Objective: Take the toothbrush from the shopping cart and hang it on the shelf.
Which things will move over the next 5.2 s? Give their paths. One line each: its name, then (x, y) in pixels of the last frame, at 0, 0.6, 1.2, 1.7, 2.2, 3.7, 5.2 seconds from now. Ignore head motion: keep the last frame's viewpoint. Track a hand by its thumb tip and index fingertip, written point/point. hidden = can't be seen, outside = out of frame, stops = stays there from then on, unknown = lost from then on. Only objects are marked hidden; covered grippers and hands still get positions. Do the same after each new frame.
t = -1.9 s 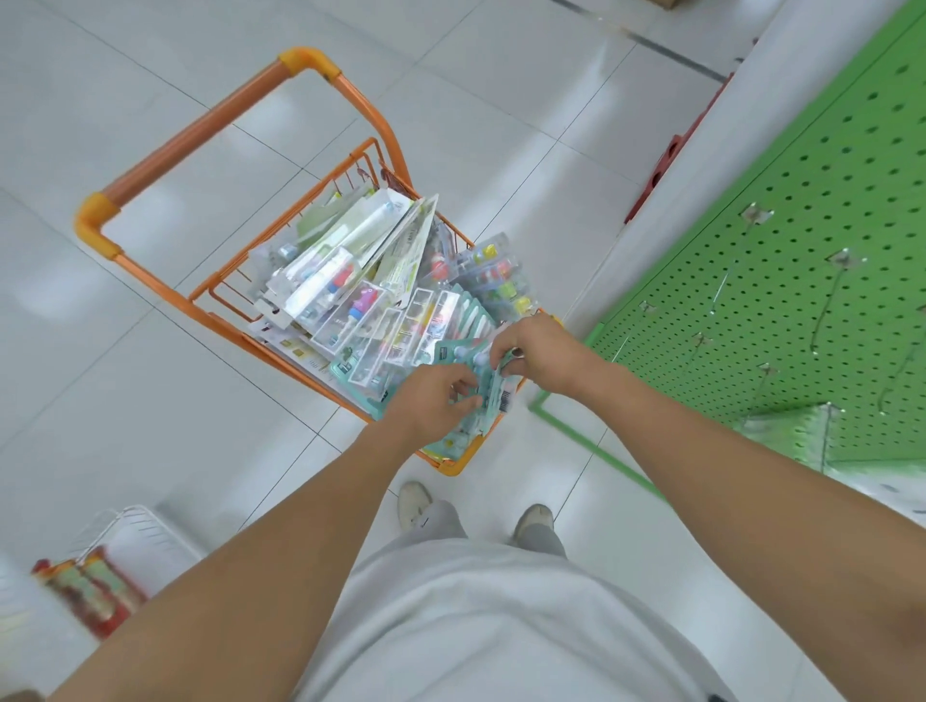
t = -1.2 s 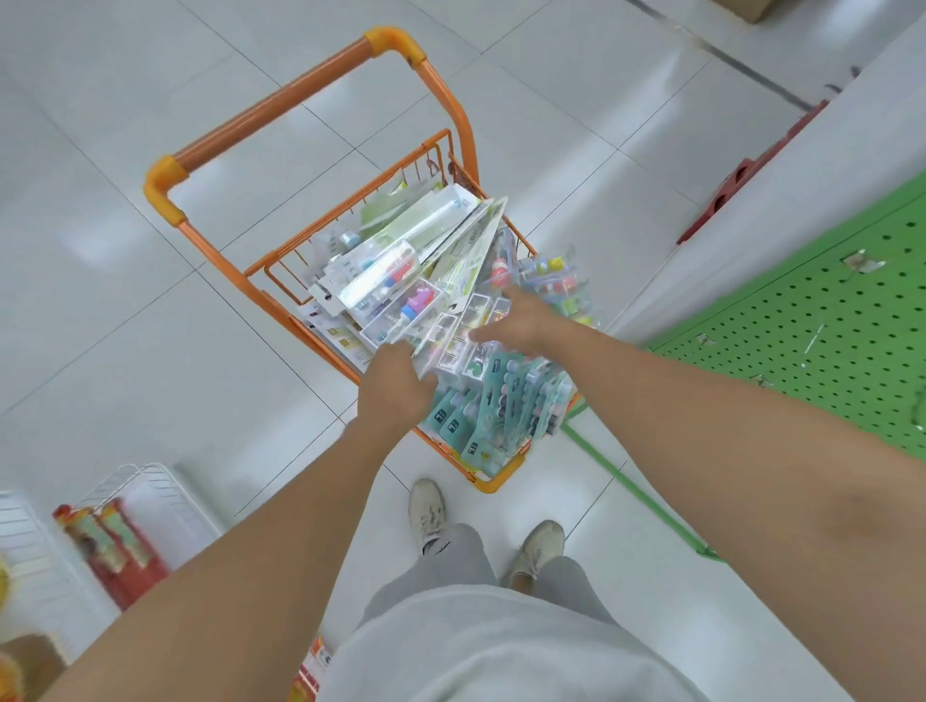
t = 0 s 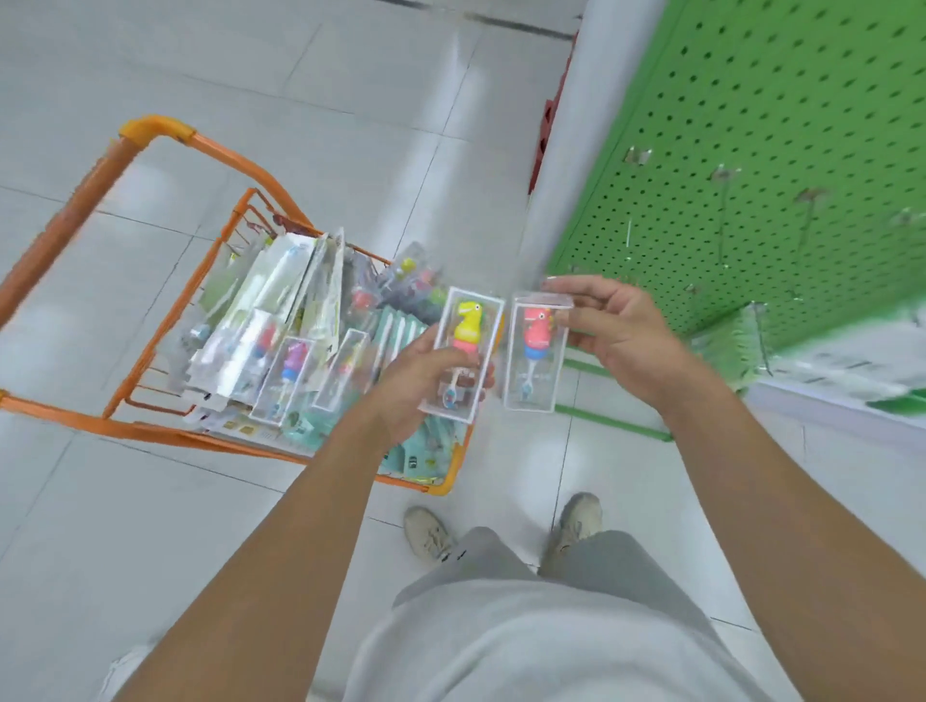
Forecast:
yellow dinosaur toothbrush in clear box: (462, 352) (711, 412) (676, 413) (667, 415) (677, 412) (679, 323) (679, 323)
coral dinosaur toothbrush in clear box: (535, 352) (761, 426) (691, 399) (674, 371) (694, 306) stops
second yellow dinosaur toothbrush in clear box: (342, 372) (342, 372) hidden hidden hidden hidden (294, 367)
left hand: (479, 367)/(481, 341) (714, 391)/(697, 395) (684, 397)/(671, 392) (680, 399)/(670, 393) (688, 393)/(681, 377) (630, 411)/(632, 409) (294, 363)/(270, 351)
right hand: (555, 325)/(545, 298) (779, 401)/(770, 387) (701, 387)/(699, 372) (691, 361)/(693, 353) (706, 384)/(694, 384) (722, 333)/(725, 321) (346, 274)/(366, 285)

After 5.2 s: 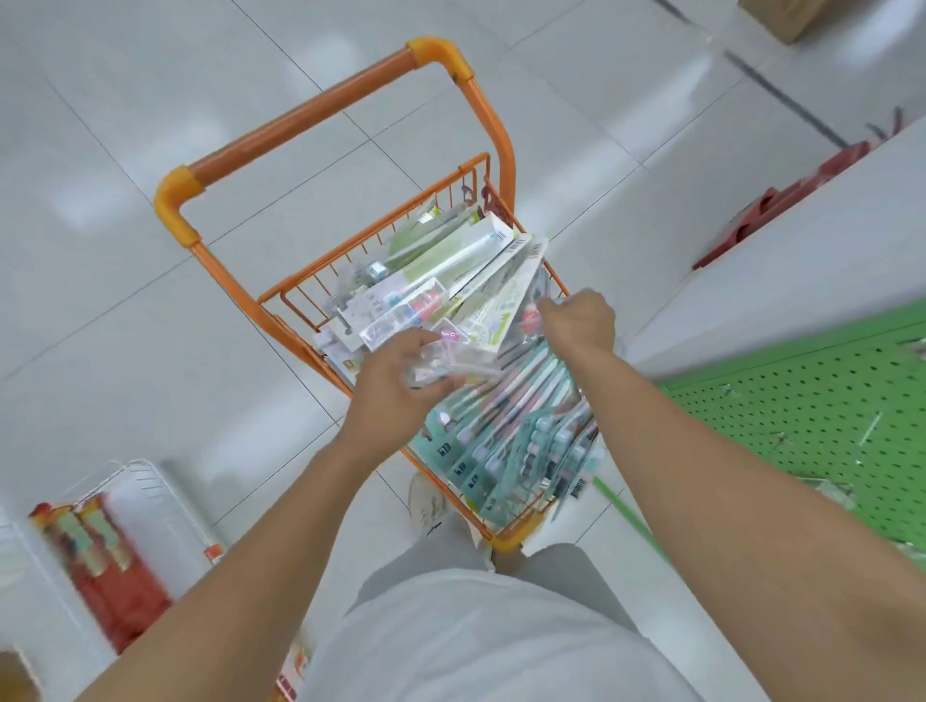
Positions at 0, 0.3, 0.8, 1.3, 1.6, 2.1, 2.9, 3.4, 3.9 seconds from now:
second yellow dinosaur toothbrush in clear box: (451, 365) (369, 354) (357, 380) (350, 381) (562, 406) outside (818, 613) (820, 613) (844, 633)
purple dinosaur toothbrush in clear box: (447, 336) (431, 360) (424, 365) (446, 382) (670, 483) outside (786, 600) (802, 536) (851, 552)
left hand: (464, 373)/(448, 346) (367, 351)/(351, 340) (333, 368)/(353, 355) (322, 368)/(348, 364) (529, 413)/(544, 403) outside/(869, 673) (784, 596)/(774, 570) (774, 596)/(775, 573) (806, 620)/(811, 589)
right hand: (542, 298)/(554, 318) (457, 363)/(449, 320) (459, 378)/(443, 333) (474, 401)/(467, 335) (683, 488)/(690, 413) outside (794, 586)/(802, 575) (809, 542)/(816, 538) (816, 603)/(803, 594)

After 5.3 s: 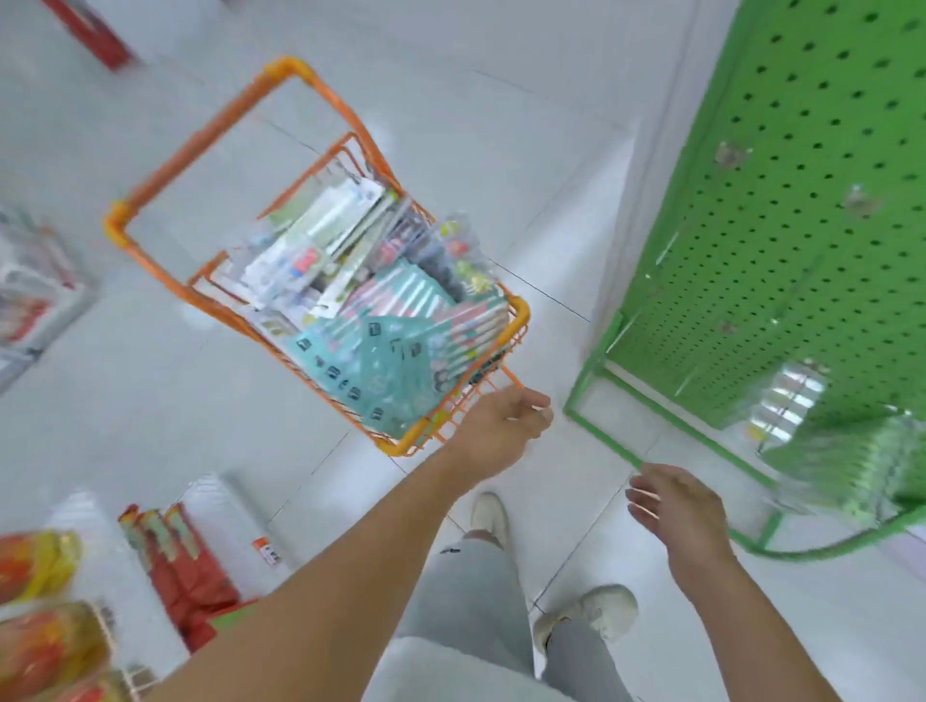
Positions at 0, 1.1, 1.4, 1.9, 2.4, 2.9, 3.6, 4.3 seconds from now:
red cartoon toothbrush in bluish box: (394, 246) (388, 250) (332, 202) (320, 240) (308, 197) (508, 305) (617, 438) (613, 430)
yellow cartoon toothbrush in bluish box: hidden hidden hidden (346, 196) (201, 117) (421, 271) (710, 471) (664, 423)
left hand: (545, 421)/(546, 415) (333, 274)/(330, 258) (340, 237)/(333, 200) (329, 250)/(331, 250) (319, 208)/(316, 195) (511, 362)/(521, 322) (626, 438)/(618, 427) (621, 430)/(620, 416)
right hand: (643, 472)/(637, 472) (415, 245)/(389, 234) (325, 189)/(332, 183) (434, 245)/(463, 220) (373, 131)/(389, 145) (562, 306)/(576, 310) (680, 455)/(686, 456) (664, 427)/(669, 423)

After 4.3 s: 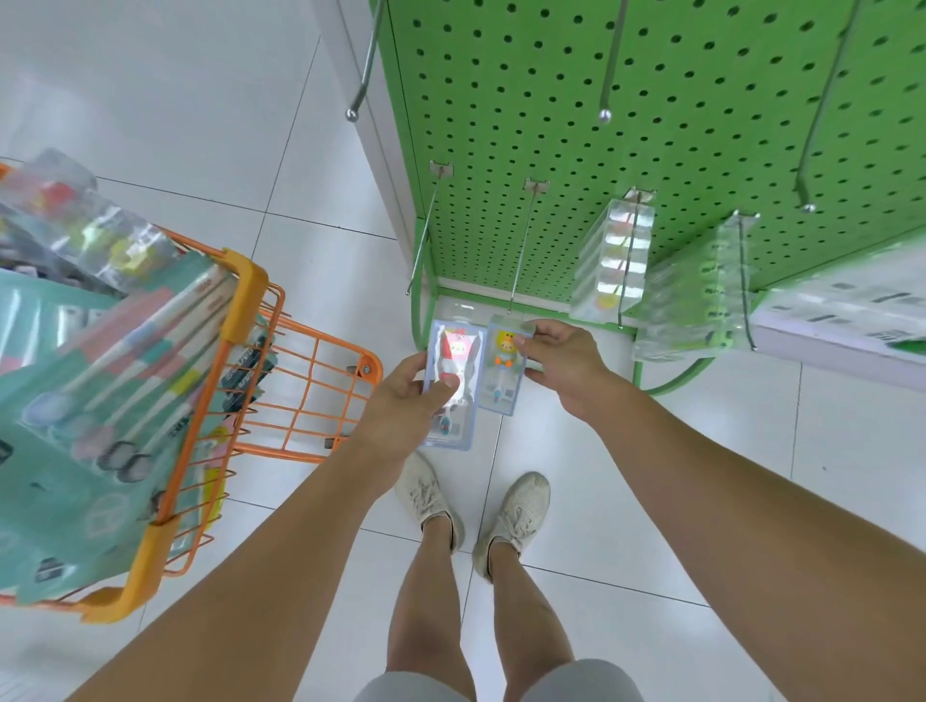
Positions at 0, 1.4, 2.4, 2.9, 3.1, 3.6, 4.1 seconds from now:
red cartoon toothbrush in bluish box: (454, 382) (459, 391) (499, 352) (519, 241) stops
yellow cartoon toothbrush in bluish box: (502, 368) (525, 239) (528, 212) stops
second red cartoon toothbrush in bluish box: (48, 191) (48, 191) (48, 191) (48, 191) (48, 191) (48, 191) (44, 214)
left hand: (462, 379)/(456, 358) (464, 387)/(460, 365) (467, 389)/(460, 372) (426, 426)/(429, 411) (410, 423)/(415, 414) outside outside
right hand: (514, 341)/(518, 333) (548, 252)/(556, 231) (505, 332)/(510, 324) (553, 254)/(558, 234) (555, 287)/(550, 258) outside outside/(76, 187)

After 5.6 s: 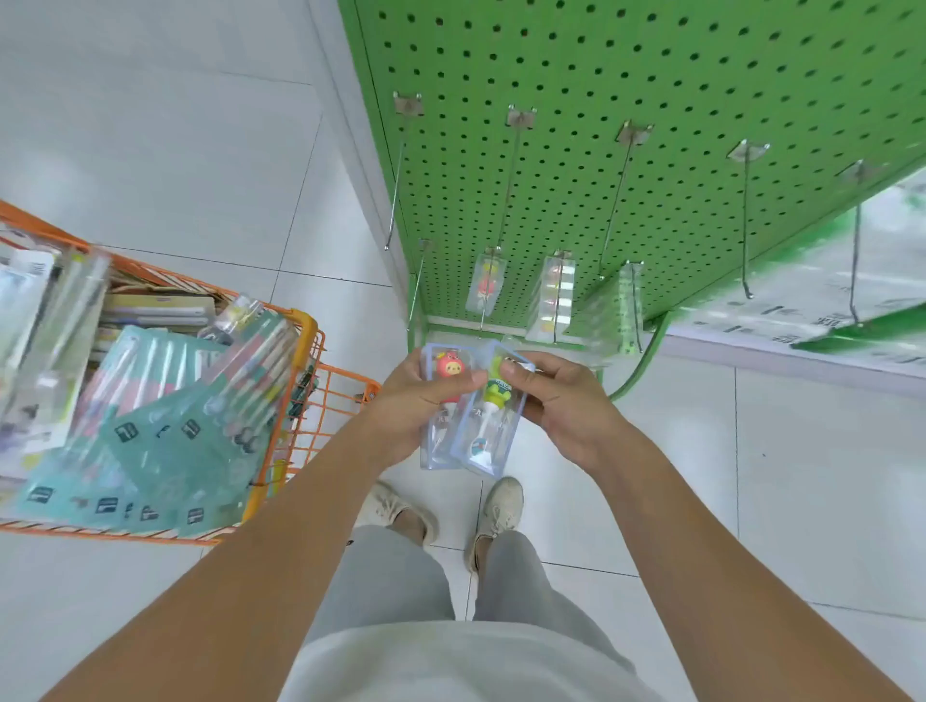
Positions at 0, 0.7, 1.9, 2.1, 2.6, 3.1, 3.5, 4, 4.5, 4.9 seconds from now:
second red cartoon toothbrush in bluish box: (444, 405) (429, 407) (427, 415) (426, 415) (424, 416) (437, 394) (466, 386) (473, 369) (475, 362) (483, 317)
green cartoon toothbrush in bluish box: (492, 412) (479, 380) (475, 381) (471, 375) (474, 373) (482, 305) stops
left hand: (488, 380)/(478, 362) (446, 380)/(436, 369) (443, 388)/(435, 376) (443, 387)/(435, 377) (440, 387)/(432, 378) (447, 369)/(444, 359) (463, 359)/(448, 345) (444, 373)/(440, 371) (440, 380)/(438, 378) (424, 379)/(422, 378)
right hand: (498, 373)/(496, 364) (480, 358)/(487, 347) (476, 362)/(481, 350) (472, 357)/(478, 343) (478, 354)/(484, 341) (507, 310)/(508, 294) (479, 366)/(481, 357) (475, 355)/(481, 343) (480, 344)/(486, 337) (498, 327)/(516, 309)

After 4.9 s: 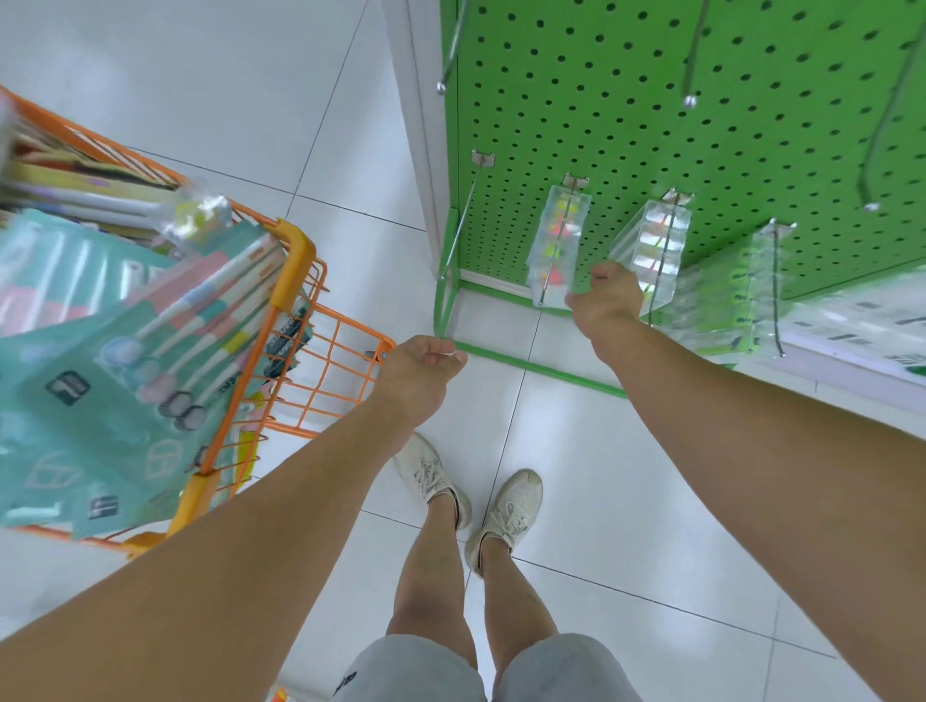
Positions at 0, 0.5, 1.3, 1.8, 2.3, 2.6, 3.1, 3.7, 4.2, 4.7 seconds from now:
second yellow cartoon toothbrush in bluish box: (192, 217) (192, 217) (28, 161) (441, 329) (526, 352) (530, 350) (529, 284) stops
bunch of teal toothbrush multipacks: (145, 369) (145, 369) (145, 369) (145, 369) (145, 369) (145, 369) (145, 369) (145, 369) (146, 393) (144, 383)
left hand: (460, 350)/(456, 348) outside outside (404, 315)/(419, 290) (489, 364)/(479, 349) (469, 356)/(468, 347) (428, 362)/(431, 359) outside (19, 416)/outside outside
right hand: (566, 292)/(593, 271) (111, 304)/(98, 248) outside (440, 298)/(472, 294) (536, 333)/(552, 325) (536, 325)/(548, 316) (562, 321)/(564, 324) (81, 404)/outside (120, 411)/(66, 368) (119, 384)/(67, 340)

